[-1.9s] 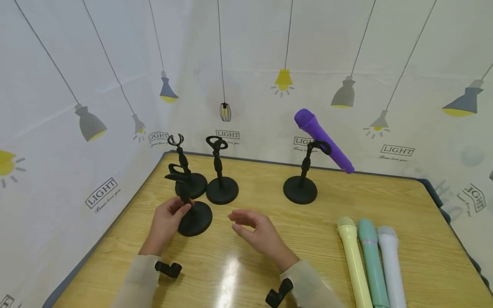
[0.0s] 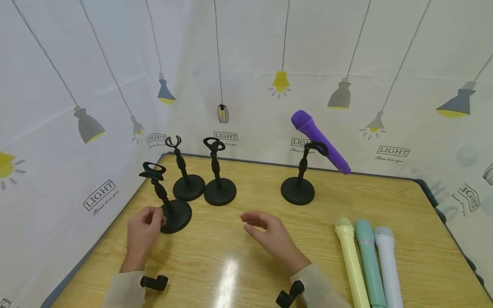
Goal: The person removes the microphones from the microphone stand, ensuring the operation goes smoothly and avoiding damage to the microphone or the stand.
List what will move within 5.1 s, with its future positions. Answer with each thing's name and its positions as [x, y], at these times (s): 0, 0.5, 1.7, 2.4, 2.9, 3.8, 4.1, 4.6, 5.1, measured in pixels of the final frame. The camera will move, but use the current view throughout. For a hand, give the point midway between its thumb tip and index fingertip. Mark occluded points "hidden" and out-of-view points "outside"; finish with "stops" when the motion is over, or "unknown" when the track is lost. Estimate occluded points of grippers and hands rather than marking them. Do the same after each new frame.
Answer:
black microphone stand: [301, 174] [301, 174] [301, 174] [301, 174] [299, 183] [292, 212] [292, 219] [292, 225] [290, 226]
purple microphone: [320, 141] [320, 141] [320, 141] [319, 141] [315, 151] [309, 176] [307, 182] [308, 186] [307, 187]
left hand: [169, 207] [218, 210] [288, 178] [302, 174] [298, 181] [293, 208] [293, 215] [295, 216] [296, 213]
right hand: [244, 216] [277, 198] [343, 159] [334, 159] [331, 168] [318, 186] [309, 184] [298, 182] [297, 181]

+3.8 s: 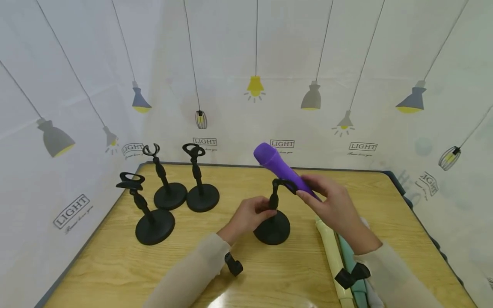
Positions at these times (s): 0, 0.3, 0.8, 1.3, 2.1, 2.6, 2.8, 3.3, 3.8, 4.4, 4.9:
black microphone stand: [273, 210] [273, 217] [273, 222] stops
purple microphone: [287, 174] [285, 179] [286, 183] [285, 184] [269, 173] [255, 165] [250, 162] [234, 156] [251, 159] [278, 171] [297, 179]
right hand: [296, 183] [288, 182] [277, 180] [276, 180] [259, 169] [244, 162] [239, 160] [226, 156] [241, 160] [267, 167] [284, 173]

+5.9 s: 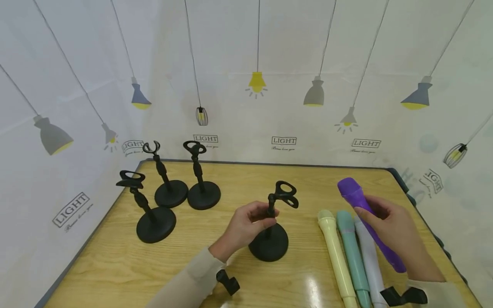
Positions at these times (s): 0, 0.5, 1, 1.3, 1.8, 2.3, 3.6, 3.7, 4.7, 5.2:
purple microphone: [371, 222] [396, 247] [400, 261] [396, 265] [388, 265] stops
right hand: [353, 200] [379, 217] [388, 235] [386, 243] [379, 242] [386, 229] [275, 209] [269, 208] [263, 207] [261, 207]

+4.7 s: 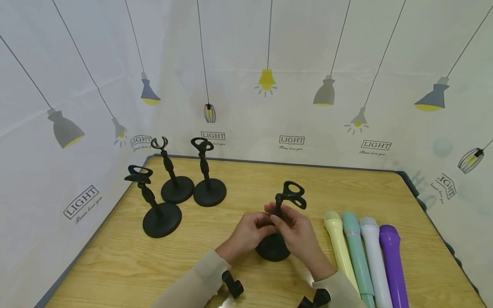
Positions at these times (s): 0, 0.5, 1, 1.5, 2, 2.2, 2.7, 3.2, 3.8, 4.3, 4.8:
black microphone stand: [276, 222] [276, 221] [276, 222] [276, 221] [276, 221] [276, 222] [277, 222] [276, 222] [255, 217] [228, 211] [209, 207]
left hand: [279, 220] [278, 221] [279, 222] [278, 220] [280, 222] [280, 222] [280, 222] [280, 221] [260, 216] [235, 208] [215, 205]
right hand: [269, 207] [267, 207] [281, 209] [268, 209] [288, 198] [296, 185] [288, 191] [289, 194] [283, 200] [274, 204] [264, 208]

